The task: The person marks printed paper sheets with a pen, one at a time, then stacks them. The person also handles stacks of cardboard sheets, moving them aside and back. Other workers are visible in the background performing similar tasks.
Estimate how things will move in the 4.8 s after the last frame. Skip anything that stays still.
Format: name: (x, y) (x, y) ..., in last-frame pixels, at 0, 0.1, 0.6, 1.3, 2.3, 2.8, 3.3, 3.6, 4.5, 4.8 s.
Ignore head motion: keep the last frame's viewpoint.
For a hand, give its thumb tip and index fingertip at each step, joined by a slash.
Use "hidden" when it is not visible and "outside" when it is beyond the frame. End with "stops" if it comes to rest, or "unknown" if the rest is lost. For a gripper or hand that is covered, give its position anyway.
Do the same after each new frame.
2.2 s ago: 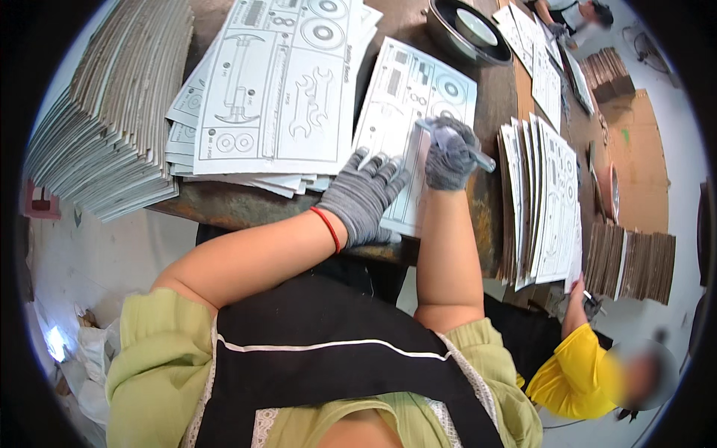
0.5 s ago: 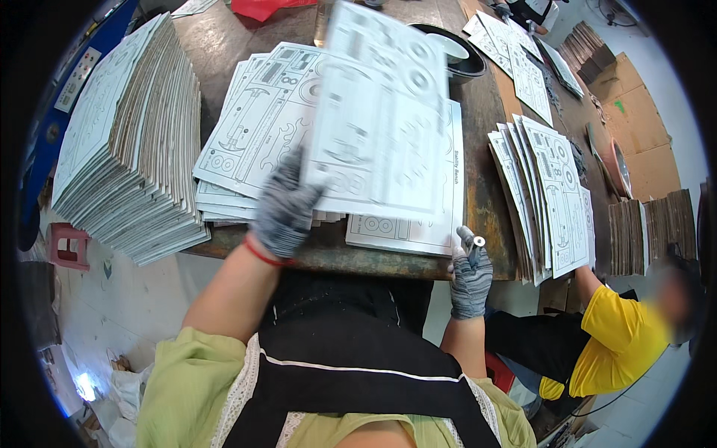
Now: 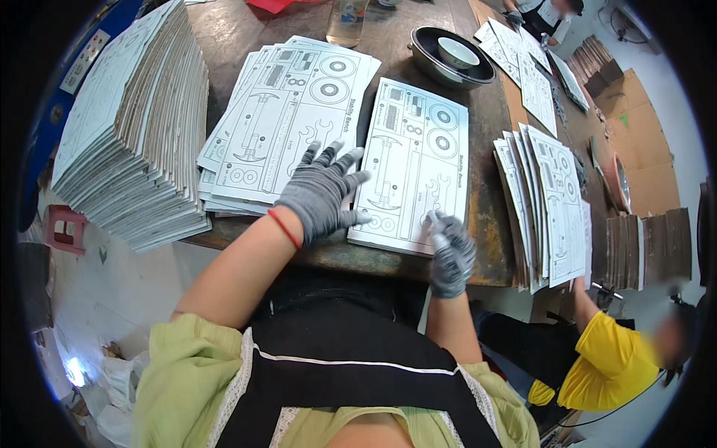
silver metal pen: (441, 240) (438, 256) (459, 163) (423, 286) (470, 207) (438, 175) (445, 272) (537, 302) (449, 167) (434, 192)
tool-printed cardboard sheet: (298, 118) (287, 117) (279, 117) (279, 117) hidden hidden hidden hidden hidden hidden
tool-printed cardboard sheet: hidden hidden hidden hidden (414, 164) (414, 164) (414, 164) (461, 121) (269, 119) (269, 119)
left hand: (359, 210)/(352, 167) (352, 195)/(337, 159) (407, 256)/(410, 203) (409, 245)/(396, 191) (376, 242)/(386, 199) (402, 249)/(404, 190) (406, 246)/(400, 191) (401, 192)/(399, 164) (404, 253)/(407, 197) (404, 249)/(402, 193)
right hand: (434, 237)/(434, 230) (423, 251)/(424, 242) (448, 154)/(443, 151) (407, 262)/(407, 251) (471, 193)/(453, 191) (422, 166)/(418, 160) (440, 269)/(431, 264) (535, 292)/(525, 297) (435, 152)/(430, 152) (416, 187)/(416, 175)

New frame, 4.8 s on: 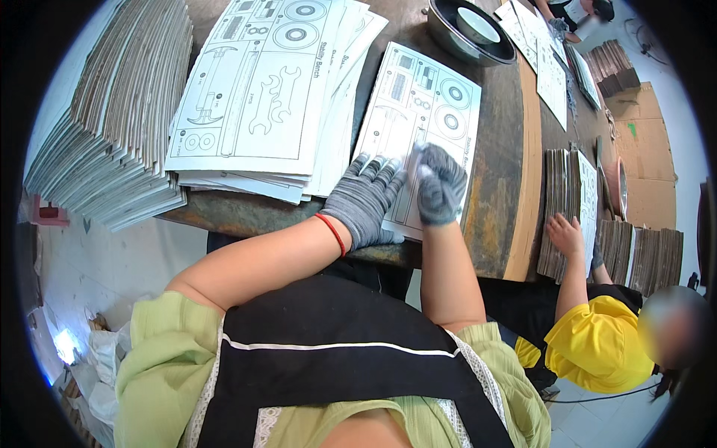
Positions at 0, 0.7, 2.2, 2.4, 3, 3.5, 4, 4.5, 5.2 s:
silver metal pen: (439, 175) (417, 268) (444, 151) (430, 205) (538, 326) (492, 255) (460, 153) (419, 267) (529, 319)
tool-printed cardboard sheet: hidden hidden (417, 140) (417, 140) (475, 77) (289, 81) stops
tool-printed cardboard sheet: hidden hidden hidden hidden (423, 149) (423, 149) (423, 149) (423, 149) (404, 29)
left hand: (398, 232)/(403, 170) (395, 224)/(399, 173) (392, 236)/(404, 175) (392, 233)/(399, 169) (401, 155)/(416, 116) (244, 186)/(257, 151) (399, 237)/(410, 178) (400, 231)/(403, 170) (243, 68)/(233, 23)
right hand: (419, 167)/(421, 152) (401, 264)/(404, 259) (431, 134)/(424, 132) (415, 193)/(412, 183) (537, 322)/(526, 326) (504, 260)/(481, 231) (447, 134)/(441, 134) (399, 247)/(400, 233) (531, 324)/(520, 329)

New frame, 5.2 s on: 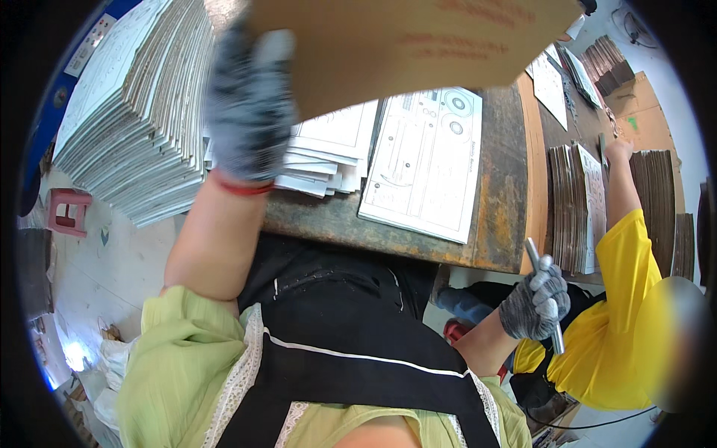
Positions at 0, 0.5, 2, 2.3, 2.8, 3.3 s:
silver metal pen: (547, 296) (487, 186) (477, 226) (486, 241) (483, 244) (436, 177)
tool-printed cardboard sheet: (403, 39) (299, 92) (299, 92) (299, 92) (299, 92) hidden
tool-printed cardboard sheet: (426, 155) (426, 155) (431, 150) (439, 158) (428, 120) (306, 86)
left hand: (284, 67)/(277, 31) (378, 211)/(392, 169) (399, 218)/(379, 184) (397, 198)/(385, 183) (375, 179)/(370, 148) (94, 187)/(90, 175)
right hand: (549, 299)/(538, 308) (503, 177)/(479, 181) (468, 230)/(473, 224) (472, 240)/(482, 226) (469, 245)/(472, 233) (413, 166)/(400, 160)

